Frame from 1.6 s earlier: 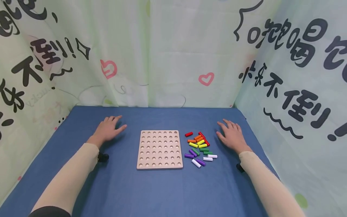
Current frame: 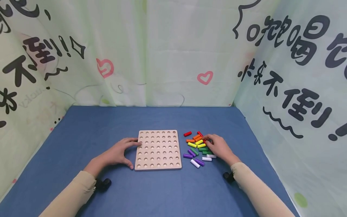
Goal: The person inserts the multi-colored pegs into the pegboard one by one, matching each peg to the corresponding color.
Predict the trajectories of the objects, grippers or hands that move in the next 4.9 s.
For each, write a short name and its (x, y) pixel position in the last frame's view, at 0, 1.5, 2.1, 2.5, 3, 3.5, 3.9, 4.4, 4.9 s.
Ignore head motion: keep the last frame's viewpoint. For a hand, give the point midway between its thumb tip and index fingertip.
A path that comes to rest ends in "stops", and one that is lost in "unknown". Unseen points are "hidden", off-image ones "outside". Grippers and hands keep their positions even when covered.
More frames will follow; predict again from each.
red peg: (205, 141) (206, 142) (205, 134) (195, 129) (183, 130) (179, 130) stops
right hand: (208, 140) (209, 141) (208, 135) (198, 130) (190, 128) (187, 127) (187, 127) (184, 127) (183, 128)

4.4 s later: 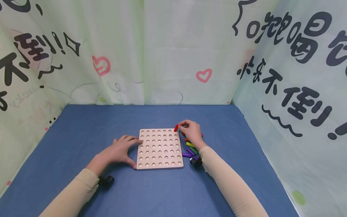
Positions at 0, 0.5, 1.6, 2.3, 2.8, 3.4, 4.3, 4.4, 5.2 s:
red peg: hidden hidden (186, 133) (186, 132) (186, 131) (189, 130) (189, 130) (188, 130) (182, 127)
right hand: (183, 126) (181, 127) (191, 131) (193, 132) (193, 131) (195, 127) (193, 124) (192, 124) (187, 121)

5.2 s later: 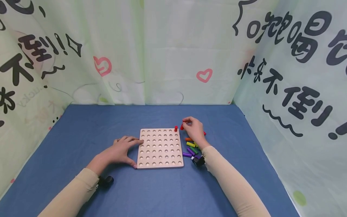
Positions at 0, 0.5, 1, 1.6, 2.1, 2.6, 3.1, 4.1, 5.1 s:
red peg: (183, 127) (176, 124) (172, 125) (170, 127) stops
right hand: (187, 121) (182, 119) (177, 120) (175, 122) (175, 125) (174, 125) (177, 125) (187, 123) (202, 129)

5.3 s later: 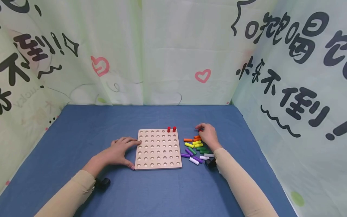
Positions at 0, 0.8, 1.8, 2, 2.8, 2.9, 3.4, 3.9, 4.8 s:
red peg: (200, 130) (201, 128) (195, 123) (192, 124) (179, 124) (177, 124) (171, 124) (167, 125) (164, 128)
right hand: (202, 130) (204, 128) (198, 122) (196, 121) (186, 122) (185, 122) (179, 123) (174, 123) (170, 125)

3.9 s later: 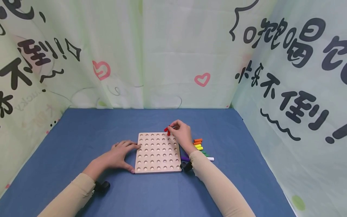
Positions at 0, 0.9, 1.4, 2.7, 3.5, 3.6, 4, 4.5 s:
right hand: (174, 127) (170, 129) (169, 130) (178, 129) (197, 133) (198, 133) (204, 136) (204, 139)

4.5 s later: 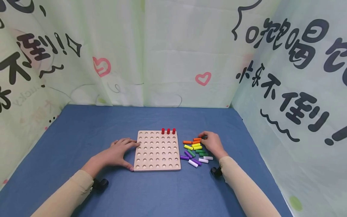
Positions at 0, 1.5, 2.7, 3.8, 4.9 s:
orange peg: (197, 139) (202, 133) (189, 130) (174, 136) (174, 136)
right hand: (204, 138) (204, 133) (192, 130) (180, 132) (186, 131)

